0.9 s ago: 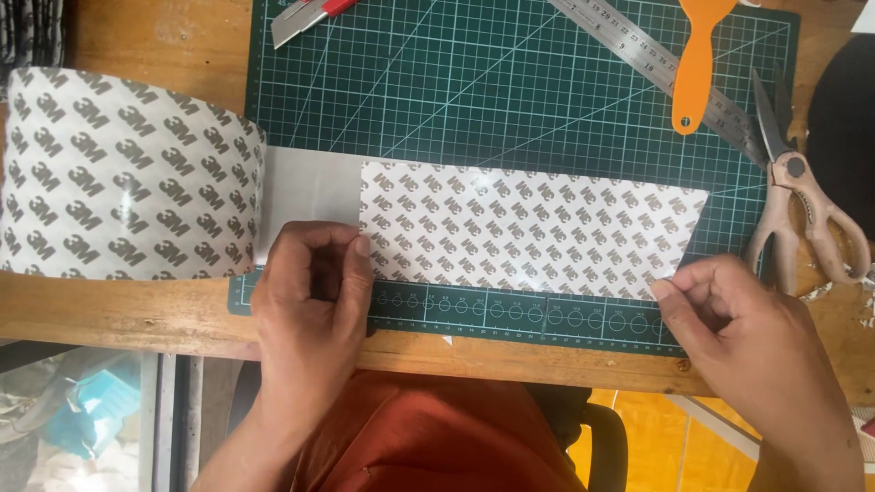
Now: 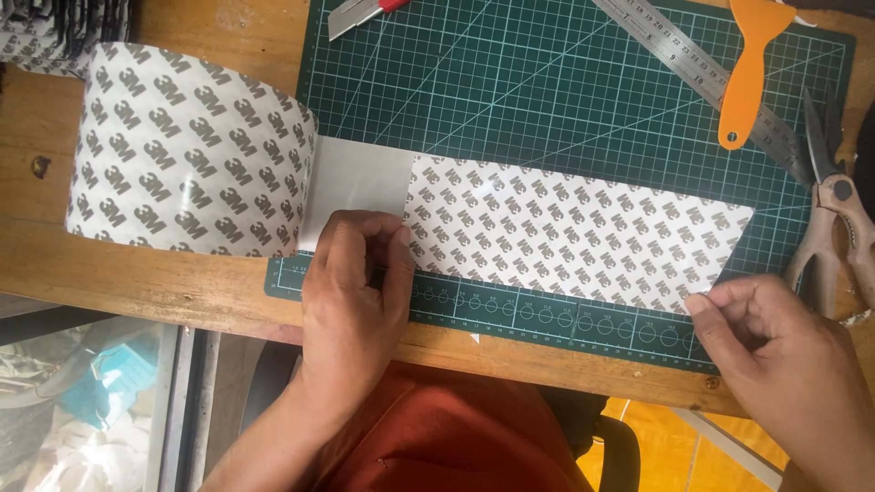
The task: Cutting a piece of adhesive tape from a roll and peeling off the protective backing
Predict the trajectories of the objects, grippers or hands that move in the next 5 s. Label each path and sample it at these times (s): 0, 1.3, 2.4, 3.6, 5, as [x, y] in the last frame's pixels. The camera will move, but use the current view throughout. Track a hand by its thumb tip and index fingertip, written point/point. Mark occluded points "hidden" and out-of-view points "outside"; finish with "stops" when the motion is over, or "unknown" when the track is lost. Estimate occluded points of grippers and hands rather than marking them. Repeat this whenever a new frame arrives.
right hand: [690, 314]/[709, 310] [689, 316]/[709, 313] [687, 316]/[719, 328] [692, 324]/[686, 249] [612, 291]/[625, 224]

